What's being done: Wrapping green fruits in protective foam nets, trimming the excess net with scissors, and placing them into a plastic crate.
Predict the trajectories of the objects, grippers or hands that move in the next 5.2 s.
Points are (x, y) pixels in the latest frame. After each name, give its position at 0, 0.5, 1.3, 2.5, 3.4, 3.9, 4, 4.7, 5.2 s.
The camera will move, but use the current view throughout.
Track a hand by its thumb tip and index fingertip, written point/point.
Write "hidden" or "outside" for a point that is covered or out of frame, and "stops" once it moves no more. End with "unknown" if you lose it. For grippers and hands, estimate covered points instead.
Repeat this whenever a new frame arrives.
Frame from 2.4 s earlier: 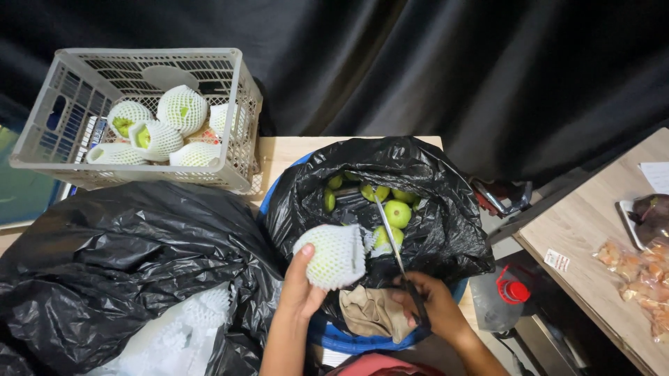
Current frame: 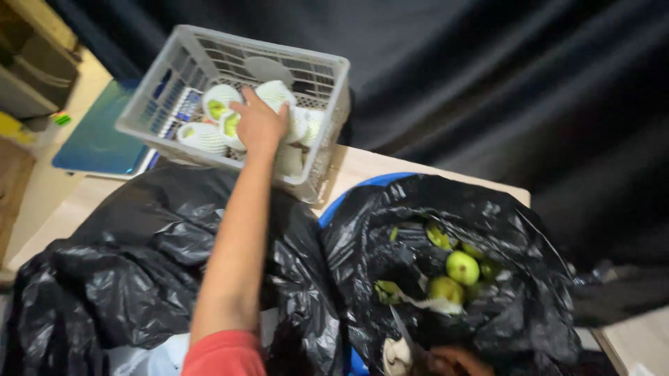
black-handled scissors: (412, 349) outside outside outside outside stops
beige cloth: (396, 357) (396, 357) (396, 357) (396, 357) (418, 370) outside outside (448, 297) (467, 353)
round green fruit: (446, 291) (446, 291) (446, 291) (446, 291) (456, 288) (483, 316) (486, 323) (481, 356) (466, 332)
left hand: (287, 104)/(245, 91) (432, 290)/(421, 296) (416, 300)/(405, 284) (421, 314)/(430, 312) (458, 305)/(446, 271) (484, 340)/(488, 290) (483, 348)/(492, 296) outside/(495, 341) (474, 362)/(472, 314)
right hand: (437, 363)/(433, 352) outside outside/(437, 367) outside outside outside/(660, 361) outside/(626, 336) (486, 286)/(456, 297) (486, 332)/(494, 300)

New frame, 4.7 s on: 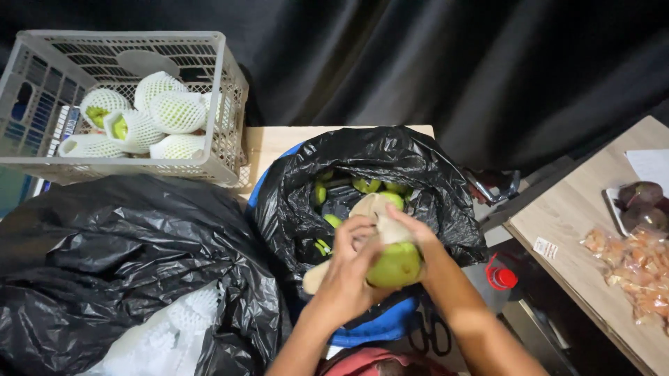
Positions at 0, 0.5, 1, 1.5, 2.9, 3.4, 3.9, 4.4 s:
beige cloth: (368, 230) (382, 265) (402, 255) (395, 263) (378, 294) (366, 321) stops
round green fruit: (393, 263) (370, 244) (394, 261) (369, 260) (318, 230) (362, 250) (354, 261) (365, 261)
left hand: (401, 287)/(390, 241) (377, 265)/(366, 226) (391, 300)/(369, 225) (383, 289)/(369, 231) (288, 227)/(337, 219) (362, 265)/(341, 237) (176, 361)/(163, 349) outside
right hand: (390, 207)/(371, 226) (386, 239)/(392, 213) (393, 235)/(403, 217) (392, 220)/(371, 214) (371, 265)/(361, 262) (381, 269)/(379, 223) (377, 262)/(347, 250) (388, 258)/(352, 248)

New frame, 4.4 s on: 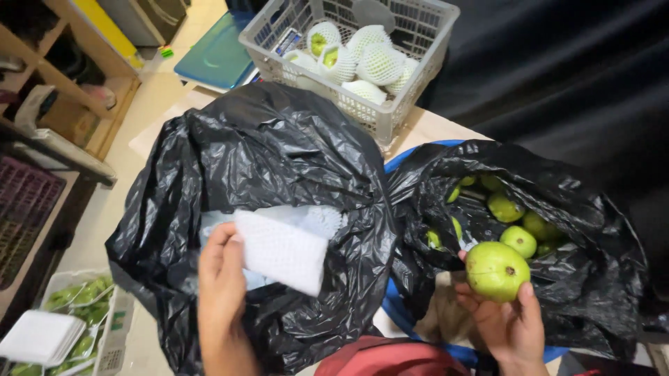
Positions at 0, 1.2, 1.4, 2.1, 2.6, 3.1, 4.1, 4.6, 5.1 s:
round green fruit: (497, 272) (506, 296) (516, 302) (489, 299) (508, 291) (509, 292) (516, 277) (515, 276) (520, 279)
white foam net sleeve: (280, 251) (449, 286) (431, 275) (444, 289) (462, 242) (493, 242) (511, 254) (516, 261) (524, 281)
left hand: (236, 239)/(251, 236) (446, 254)/(435, 257) (439, 238)/(432, 244) (482, 261)/(478, 258) (435, 245)/(438, 231) (484, 270)/(495, 251) (509, 288)/(511, 279) (512, 285)/(511, 279) (519, 319)/(522, 302)
right hand: (526, 283)/(480, 255) (533, 320)/(497, 275) (548, 334)/(509, 274) (514, 325)/(482, 267) (506, 320)/(516, 252) (507, 327)/(524, 266) (496, 293)/(539, 269) (496, 296)/(536, 263) (501, 298)/(568, 267)

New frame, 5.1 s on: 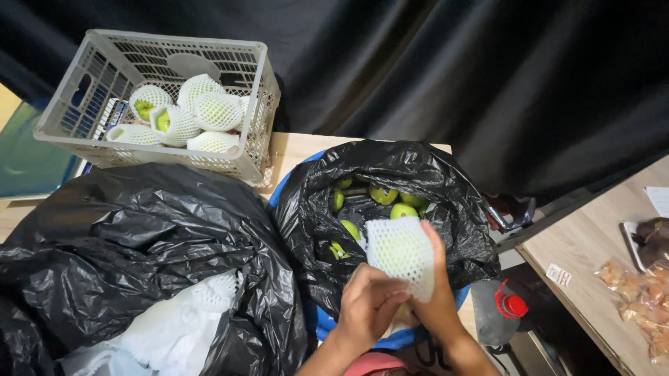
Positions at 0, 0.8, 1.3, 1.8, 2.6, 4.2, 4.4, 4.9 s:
black-handled scissors: (424, 347) (424, 347) (424, 347) (424, 347) (424, 347) hidden (459, 331) (426, 299)
round green fruit: (401, 254) (418, 242) (418, 243) (420, 243) (386, 252) (356, 221) (358, 221) (357, 229)
white foam net sleeve: (400, 257) (418, 257) (418, 258) (423, 256) (399, 261) (368, 218) (369, 218) (370, 229)
left hand: (404, 294)/(400, 279) (397, 290)/(389, 272) (400, 292)/(399, 298) (371, 294)/(393, 284) (355, 226)/(389, 219) (355, 220)/(361, 209) (358, 222)/(356, 208) (369, 245)/(348, 205)
right hand: (394, 278)/(428, 226) (405, 266)/(445, 234) (403, 265)/(440, 234) (405, 269)/(417, 221) (430, 263)/(415, 243) unknown

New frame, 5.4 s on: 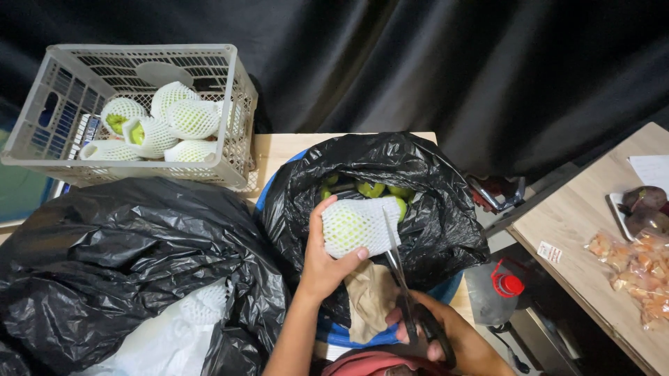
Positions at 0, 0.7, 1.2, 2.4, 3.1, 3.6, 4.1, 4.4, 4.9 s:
black-handled scissors: (405, 290) (403, 279) (406, 287) (401, 273) (400, 276) (406, 280) (409, 273) (410, 271) (405, 286)
round green fruit: (348, 229) (348, 224) (334, 218) (345, 235) (338, 246) (344, 249) (355, 263) (355, 266) (316, 225)
white foam net sleeve: (360, 227) (359, 222) (347, 213) (356, 231) (352, 238) (356, 242) (369, 255) (372, 260) (329, 218)
left hand: (364, 250)/(335, 200) (366, 244)/(333, 199) (350, 236)/(318, 194) (359, 258)/(334, 207) (352, 274)/(329, 218) (357, 279)/(337, 222) (369, 294)/(356, 235) (369, 296)/(356, 236) (318, 238)/(303, 200)
right hand: (408, 319)/(387, 301) (407, 322)/(397, 300) (427, 344)/(391, 305) (404, 324)/(399, 296) (417, 335)/(390, 299) (418, 339)/(395, 306) (428, 328)/(391, 294) (411, 322)/(400, 296) (417, 350)/(391, 305)

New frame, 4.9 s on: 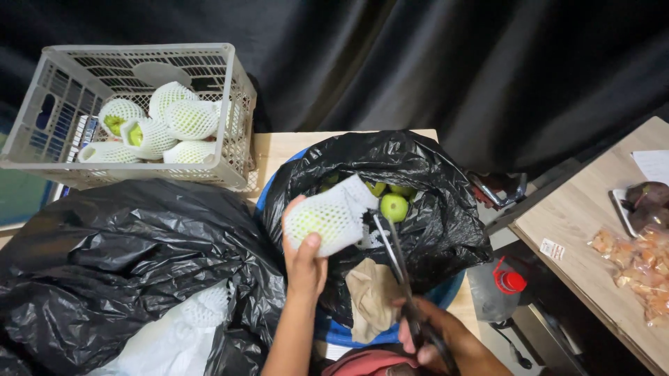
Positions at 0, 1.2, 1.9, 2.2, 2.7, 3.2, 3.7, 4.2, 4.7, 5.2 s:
black-handled scissors: (406, 288) (393, 287) (395, 282) (392, 279) (390, 271) (393, 278) (396, 276) (399, 280) (392, 274) (406, 265)
round green fruit: (316, 226) (328, 233) (329, 231) (335, 236) (340, 241) (338, 243) (334, 247) stops
white foam net sleeve: (328, 218) (341, 229) (344, 227) (347, 233) (350, 239) (344, 243) (340, 249) stops
left hand: (318, 239)/(302, 200) (334, 251)/(316, 205) (323, 241)/(329, 213) (329, 244)/(334, 220) (331, 249)/(339, 224) (326, 248)/(344, 231) (313, 244)/(342, 232) (306, 235)/(346, 232) (315, 237)/(353, 235) (310, 239)/(347, 233)
right hand: (419, 351)/(392, 305) (385, 328)/(383, 298) (391, 323)/(382, 294) (385, 321)/(378, 283) (386, 310)/(375, 282) (386, 309)/(379, 288) (387, 312)/(387, 293) (390, 332)/(385, 278) (377, 322)/(392, 263) (394, 293)/(406, 266)

